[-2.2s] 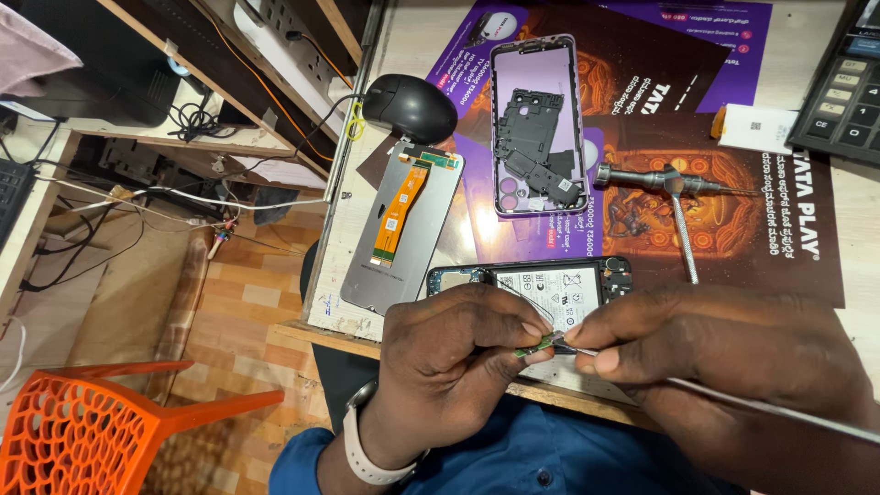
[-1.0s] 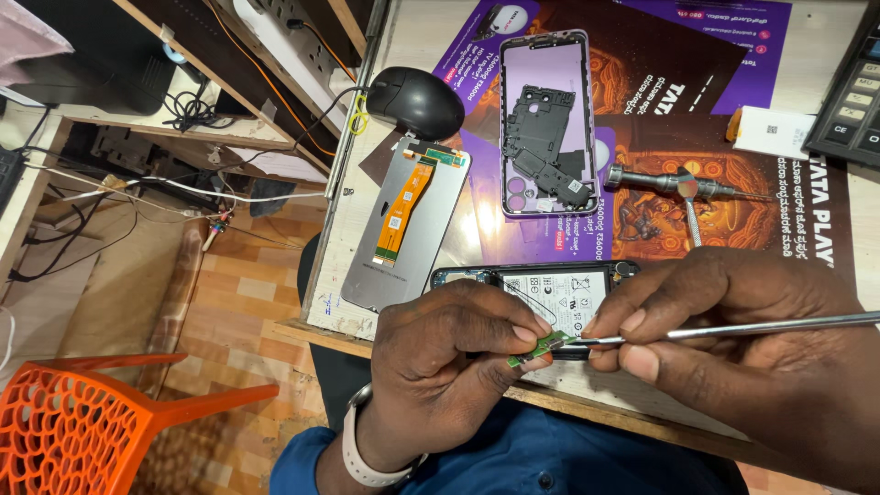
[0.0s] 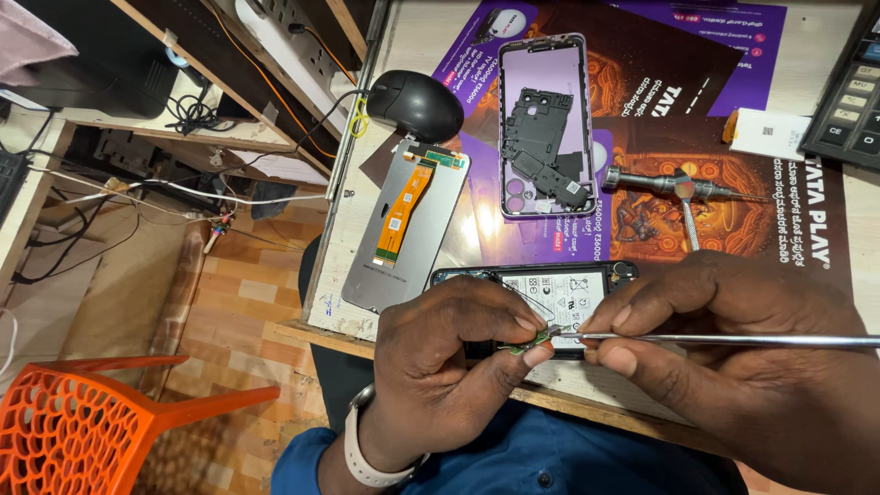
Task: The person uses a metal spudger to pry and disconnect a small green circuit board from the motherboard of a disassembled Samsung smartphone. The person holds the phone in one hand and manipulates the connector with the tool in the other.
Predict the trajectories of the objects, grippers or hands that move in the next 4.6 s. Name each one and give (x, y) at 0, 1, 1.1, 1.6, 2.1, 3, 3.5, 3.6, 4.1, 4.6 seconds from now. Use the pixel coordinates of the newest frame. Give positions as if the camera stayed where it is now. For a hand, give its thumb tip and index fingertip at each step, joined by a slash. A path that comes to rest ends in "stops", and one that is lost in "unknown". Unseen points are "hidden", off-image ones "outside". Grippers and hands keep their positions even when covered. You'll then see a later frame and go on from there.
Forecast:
small green circuit board: (531, 341) (538, 354) (540, 357) (542, 373) (539, 366) (530, 356) (526, 357) (528, 357) (529, 358) (538, 351)
metal spudger: (743, 338) (756, 403) (755, 411) (757, 420) (742, 352) (734, 390) (732, 389) (734, 390) (735, 395) (735, 411)
left hand: (542, 351)/(520, 332) (531, 353)/(531, 347) (538, 359)/(527, 353) (536, 374)/(529, 366) (521, 372)/(514, 359) (521, 366)/(511, 346) (529, 367)/(518, 346) (531, 367)/(520, 346) (540, 360)/(529, 348) (548, 360)/(534, 348)
right hand: (618, 358)/(625, 335) (611, 390)/(622, 360) (611, 393)/(602, 362) (613, 413)/(626, 395) (616, 381)/(608, 362) (623, 386)/(634, 353) (620, 389)/(627, 357) (617, 395)/(617, 359) (603, 390)/(599, 361) (604, 401)/(614, 387)

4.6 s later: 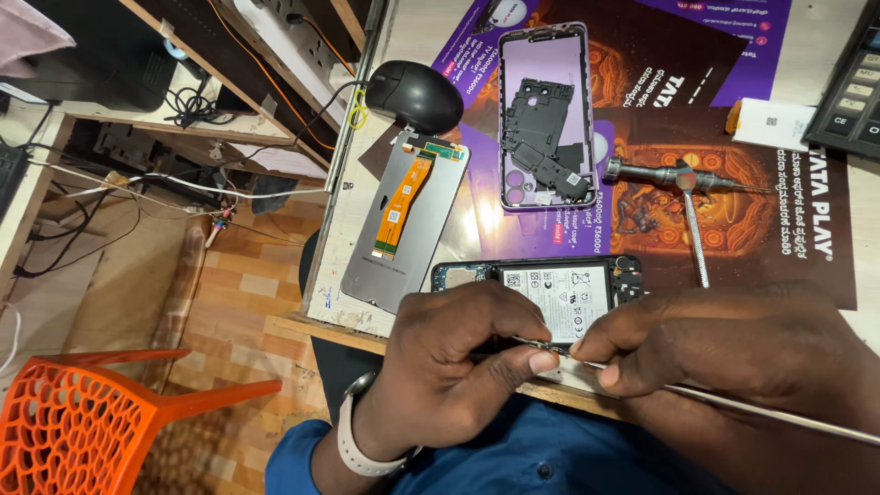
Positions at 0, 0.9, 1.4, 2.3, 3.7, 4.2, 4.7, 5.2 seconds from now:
small green circuit board: (538, 344) (549, 345) (544, 361) (547, 345) (545, 356) (532, 343) (536, 340) (539, 339)
metal spudger: (736, 404) (746, 393) (740, 410) (739, 371) (744, 415) (750, 365) (744, 392) (752, 395)
left hand: (548, 352)/(534, 341) (535, 344)/(532, 342) (538, 358)/(539, 353) (540, 347)/(537, 341) (540, 354)/(541, 348) (537, 345)/(534, 336) (528, 338)/(528, 335) (528, 338)/(529, 335)
right hand: (604, 394)/(614, 379) (611, 371)/(612, 346) (596, 388)/(604, 362) (603, 377)/(624, 354) (594, 399)/(607, 398) (616, 367)/(621, 336) (604, 362)/(597, 351) (615, 372)/(639, 359)

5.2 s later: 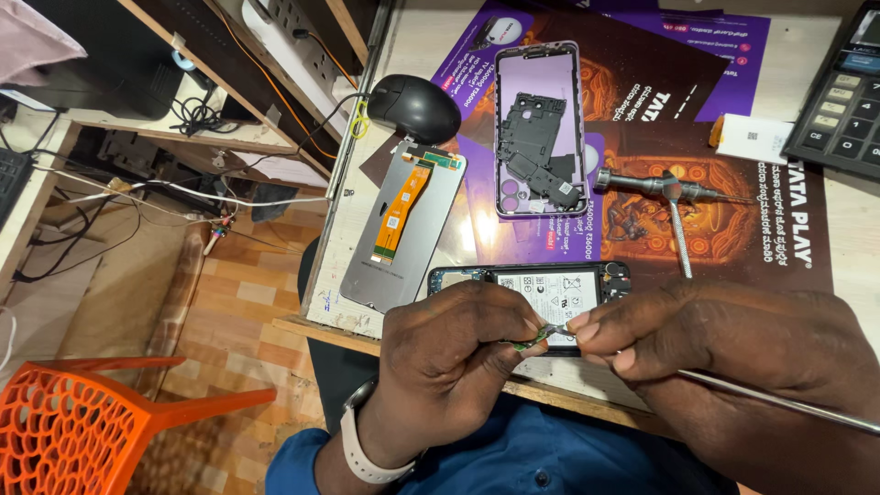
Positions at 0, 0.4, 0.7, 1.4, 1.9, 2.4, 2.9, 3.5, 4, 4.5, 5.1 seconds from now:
small green circuit board: (535, 338) (529, 353) (508, 340) (516, 340) (520, 343) (505, 312) (494, 304) (495, 308) (508, 318) (508, 335) (498, 309)
metal spudger: (736, 389) (731, 331) (724, 279) (704, 288) (709, 291) (709, 322) (705, 339) (728, 316) (738, 324) (724, 324) (733, 288)
left hand: (524, 338)/(525, 335) (531, 351)/(521, 343) (502, 343)/(499, 329) (499, 347)/(500, 333) (498, 352)/(501, 338) (515, 324)/(505, 303) (506, 314)/(497, 297) (513, 316)/(501, 303) (522, 327)/(512, 313) (516, 341)/(503, 336) (509, 321)/(496, 309)
right hand: (607, 371)/(629, 356) (616, 386)/(643, 358) (642, 315)/(653, 296) (628, 325)/(631, 309) (632, 324)/(637, 309) (629, 335)/(631, 314) (637, 351)/(626, 321) (637, 336)/(629, 316) (634, 345)/(625, 326) (602, 335)/(608, 330) (614, 302)/(613, 295)

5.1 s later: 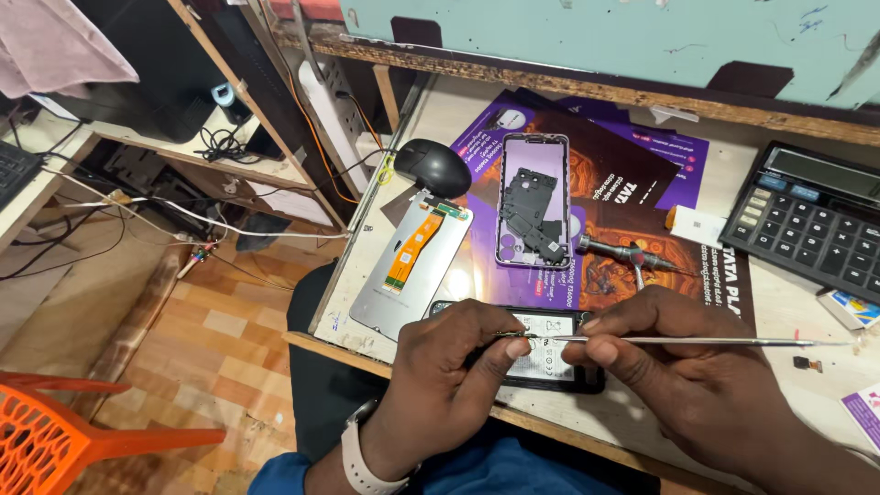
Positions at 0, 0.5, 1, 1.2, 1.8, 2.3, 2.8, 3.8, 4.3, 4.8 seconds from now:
metal spudger: (690, 341) (703, 351) (696, 365) (695, 369) (698, 364) (691, 365) (690, 374) (691, 366) (690, 381) (689, 387)
left hand: (523, 344)/(512, 335) (510, 344)/(514, 325) (505, 345)/(518, 327) (505, 350)/(519, 328) (507, 350)/(523, 329) (504, 347)/(520, 327) (505, 353)/(521, 332) (508, 348)/(518, 327) (530, 359)/(521, 325) (541, 373)/(525, 323)
right hand: (599, 346)/(598, 341) (616, 350)/(607, 334) (613, 375)/(603, 351) (611, 376)/(598, 355) (612, 362)/(605, 340) (620, 370)/(599, 354) (611, 384)/(595, 372) (604, 367)/(594, 350) (606, 370)/(595, 346) (607, 377)/(587, 352)

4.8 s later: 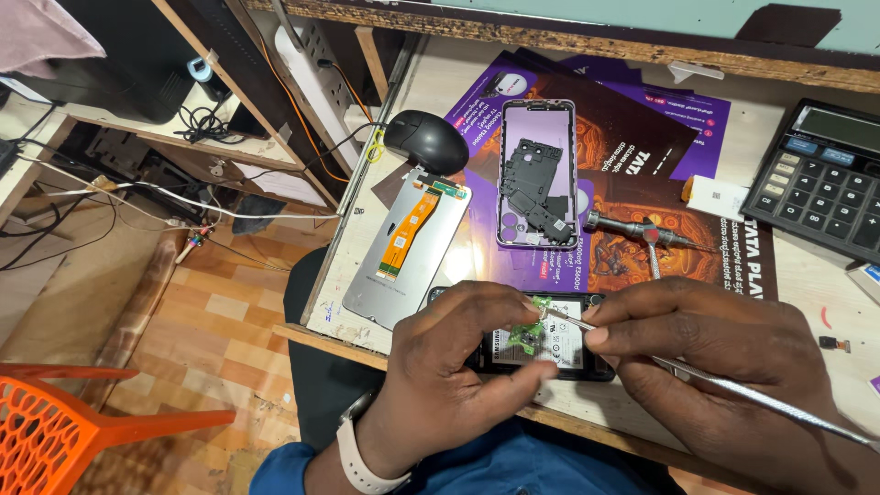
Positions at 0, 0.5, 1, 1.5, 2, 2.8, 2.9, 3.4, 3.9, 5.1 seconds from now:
small green circuit board: (531, 331) (526, 328) (530, 321) (534, 323) (496, 410) (489, 474) (498, 437) (532, 323) (534, 324) (510, 325)
metal spudger: (715, 380) (707, 406) (703, 398) (719, 382) (661, 463) (647, 467) (645, 467) (718, 372) (723, 376) (691, 389)
left hand: (548, 370)/(528, 316) (544, 351)/(533, 314) (541, 348)/(536, 301) (536, 349)/(541, 306) (493, 428)/(492, 387) (497, 468)/(499, 447) (507, 443)/(507, 419) (533, 345)/(540, 308) (532, 343)/(540, 303) (509, 341)/(516, 308)
right hand: (621, 367)/(598, 342) (606, 383)/(584, 360) (605, 374)/(587, 346) (613, 365)/(588, 341) (559, 437)/(542, 421) (551, 473)/(539, 459) (563, 450)/(552, 432) (603, 351)/(586, 327) (610, 365)/(583, 342) (571, 366)/(553, 341)

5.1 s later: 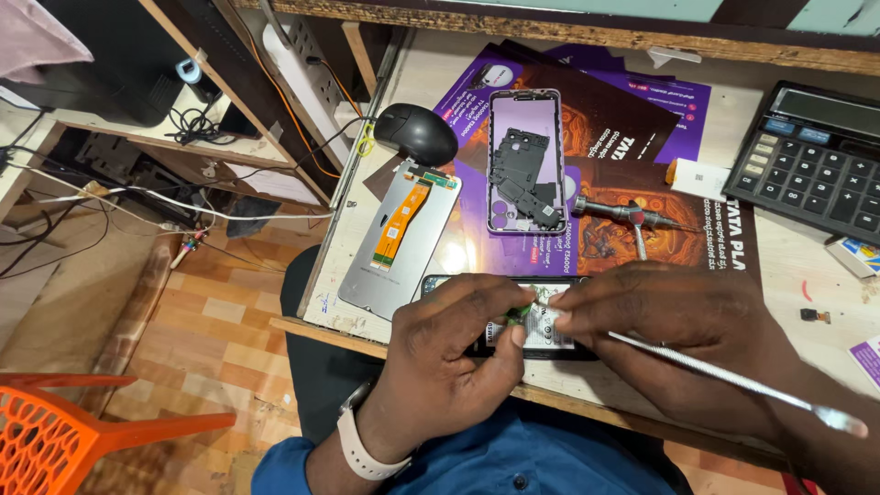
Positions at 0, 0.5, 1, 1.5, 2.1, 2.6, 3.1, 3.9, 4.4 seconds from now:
metal spudger: (701, 366) (709, 361) (710, 359) (709, 349) (710, 354) (709, 353) (710, 355) (717, 332) (720, 325)
right hand: (582, 350)/(563, 325) (581, 343)/(564, 322) (582, 340)/(566, 320) (586, 334)/(568, 310) (582, 337)/(563, 318) (587, 332)/(566, 309) (583, 331)/(569, 309) (579, 319)/(563, 292) (587, 320)/(579, 296)

